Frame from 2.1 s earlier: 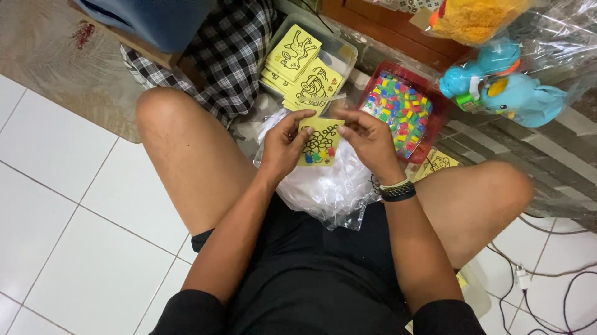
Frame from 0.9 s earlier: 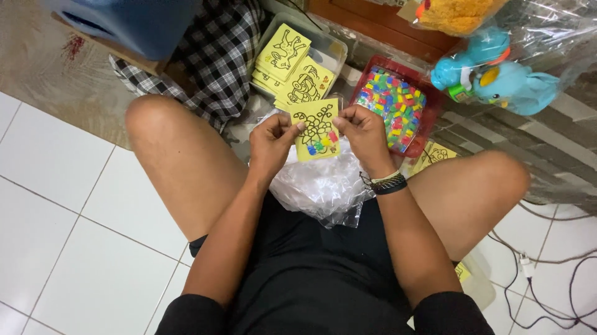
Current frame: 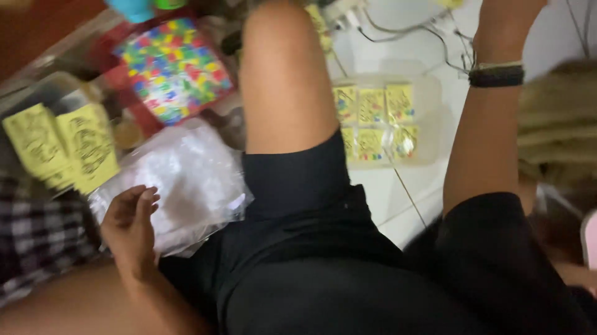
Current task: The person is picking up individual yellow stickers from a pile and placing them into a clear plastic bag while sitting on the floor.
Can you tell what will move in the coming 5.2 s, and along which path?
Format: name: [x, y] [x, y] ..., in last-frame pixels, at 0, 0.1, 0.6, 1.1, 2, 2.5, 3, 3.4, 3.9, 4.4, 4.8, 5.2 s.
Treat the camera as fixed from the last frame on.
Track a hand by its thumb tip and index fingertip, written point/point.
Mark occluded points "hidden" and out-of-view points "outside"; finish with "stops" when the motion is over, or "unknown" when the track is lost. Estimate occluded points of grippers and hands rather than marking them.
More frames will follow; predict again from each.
bagged yellow flower card with colored pieces: [451, 3] [454, 35] [388, 148] [377, 146] hidden hidden hidden hidden hidden hidden hidden hidden
yellow car sticker card: [88, 147] [88, 147] [88, 147] [88, 147] [88, 147] [88, 147] [88, 147] [88, 147] [88, 147] [88, 147] [97, 172] [107, 187]
small clear plastic sleeve: hidden hidden hidden hidden hidden [165, 206] [134, 208] [131, 200] [129, 198] [27, 249] stops
left hand: [148, 196]/[143, 190] [157, 194]/[154, 188] [186, 188]/[178, 185] [193, 205]/[181, 190] [169, 219]/[168, 211] [164, 219]/[167, 211] [144, 218]/[114, 213] [144, 213]/[139, 207] [139, 221]/[131, 213] [55, 266]/[44, 263] [46, 271]/[36, 268] [42, 272]/[33, 266]
right hand: outside [484, 32]/[488, 32] [404, 148]/[405, 146] [395, 148]/[393, 150] [158, 164]/[156, 156] [129, 178]/[165, 185] [144, 191]/[146, 189] [126, 204]/[112, 186] [132, 187]/[122, 182] [129, 185]/[107, 187] [97, 198]/[102, 193] [132, 214]/[120, 209]

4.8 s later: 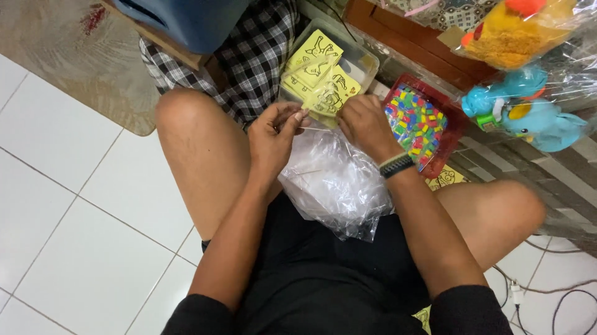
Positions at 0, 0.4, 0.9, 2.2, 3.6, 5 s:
yellow car sticker card: [332, 96] [324, 108] [332, 97] [343, 85] [384, 127] [344, 158]
small clear plastic sleeve: [315, 96] [316, 97] [318, 99] [316, 99] [357, 161] [348, 162]
left hand: [300, 115]/[301, 107] [299, 112]/[300, 104] [302, 113]/[302, 104] [298, 118]/[299, 108] [342, 158]/[346, 149] [341, 149]/[341, 139]
right hand: [336, 114]/[342, 117] [330, 144]/[336, 135] [328, 125]/[335, 122] [344, 91]/[347, 95] [416, 118]/[416, 124] [350, 165]/[355, 139]

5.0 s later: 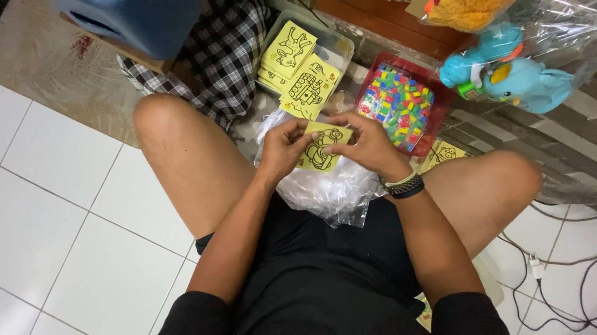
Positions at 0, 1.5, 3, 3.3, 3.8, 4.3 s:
yellow car sticker card: [325, 146] [305, 117] [324, 143] [324, 143] [325, 135] [317, 143]
small clear plastic sleeve: [325, 149] [307, 113] [328, 138] [328, 137] [329, 126] [320, 133]
small packet of colored pieces: hidden hidden [347, 119] [342, 125] [326, 136] [316, 151]
left hand: [316, 137]/[316, 126] [304, 122]/[300, 121] [321, 148]/[321, 141] [322, 147]/[323, 139] [323, 144]/[321, 134] [313, 128]/[316, 126]
right hand: [326, 151]/[328, 124] [374, 115]/[381, 100] [345, 124]/[352, 112] [343, 134]/[346, 114] [347, 120]/[346, 120] [336, 123]/[332, 127]

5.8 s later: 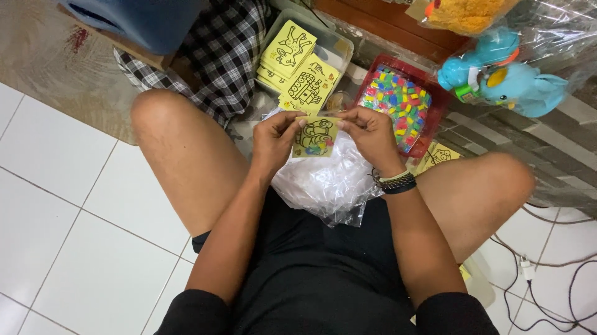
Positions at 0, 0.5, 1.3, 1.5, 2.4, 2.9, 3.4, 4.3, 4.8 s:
yellow car sticker card: [315, 137] [321, 138] [571, 287] outside [429, 292] hidden hidden hidden hidden
small clear plastic sleeve: [315, 135] [321, 138] [571, 287] outside [429, 292] hidden hidden hidden hidden
small packet of colored pieces: [316, 147] [325, 151] [574, 290] outside hidden hidden hidden hidden hidden
small clear plastic sleeve: hidden hidden hidden hidden hidden hidden [314, 129] [319, 103] [314, 115]
left hand: [304, 123]/[305, 115] [309, 130]/[307, 123] [321, 147]/[323, 136] [323, 163]/[322, 144] [315, 157]/[315, 140] [306, 141]/[307, 131] [306, 133]/[312, 129] [303, 118]/[298, 105] [310, 127]/[304, 113]

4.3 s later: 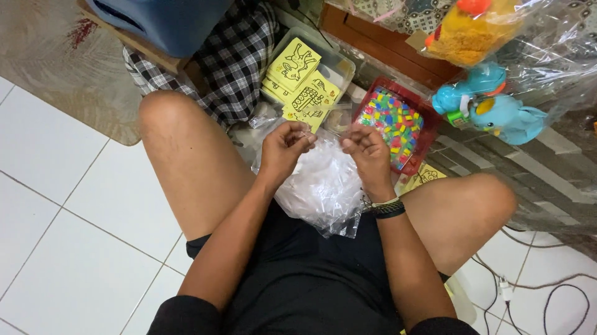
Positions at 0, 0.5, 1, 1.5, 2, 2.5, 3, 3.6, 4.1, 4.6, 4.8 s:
yellow tank sticker card: [312, 100] [312, 100] [312, 100] [313, 104] [379, 106] [369, 114] [359, 124] [357, 126] [354, 132] [351, 133] [346, 135]
small clear plastic sleeve: [328, 128] [322, 139] [278, 89] [278, 95] [300, 127] [327, 147] [325, 152] [328, 155] [321, 157] stops
left hand: [312, 140]/[307, 127] [318, 149]/[313, 136] [265, 109]/[264, 98] [268, 111]/[264, 97] [292, 119]/[285, 112] [318, 141]/[316, 132] [317, 141]/[316, 133] [320, 142]/[324, 134] stops
right hand: [343, 142]/[351, 126] [326, 155]/[331, 136] [327, 129]/[322, 124] [310, 122]/[315, 119] [398, 114]/[395, 105] [398, 113]/[407, 105] [387, 112]/[389, 107] [384, 114]/[386, 109] [379, 115]/[380, 107] [375, 116]/[375, 106] [367, 119]/[366, 110]

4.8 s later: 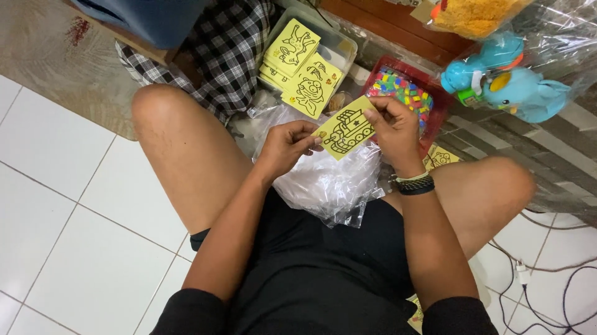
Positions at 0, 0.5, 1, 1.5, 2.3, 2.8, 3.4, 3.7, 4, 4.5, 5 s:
yellow tank sticker card: [346, 128] [320, 147] [311, 156] [311, 151] [307, 145] [309, 147] [313, 148] [319, 150] [320, 153] [323, 154] [320, 147]
small clear plastic sleeve: [318, 154] [319, 150] [315, 149] [315, 145] [310, 138] [312, 140] [317, 141] [322, 143] [325, 146] [327, 147] [322, 140]
small packet of colored pieces: hidden hidden hidden hidden hidden [401, 114] [417, 110] [401, 122] [369, 129] [341, 136] [320, 159]
left hand: [318, 140]/[321, 129] [316, 140]/[319, 130] [313, 137]/[314, 127] [311, 141]/[314, 128] [305, 132]/[307, 120] [306, 133]/[308, 122] [308, 134]/[311, 122] [314, 138]/[315, 128] [318, 144]/[320, 134] [322, 146]/[323, 136] [321, 137]/[323, 123]
right hand: [364, 112]/[363, 103] [333, 131]/[337, 124] [325, 143]/[327, 132] [382, 104]/[385, 98] [380, 122]/[386, 115] [399, 111]/[396, 110] [427, 101]/[422, 97] [402, 108]/[405, 104] [360, 125]/[363, 120] [342, 137]/[340, 129] [347, 127]/[362, 101]

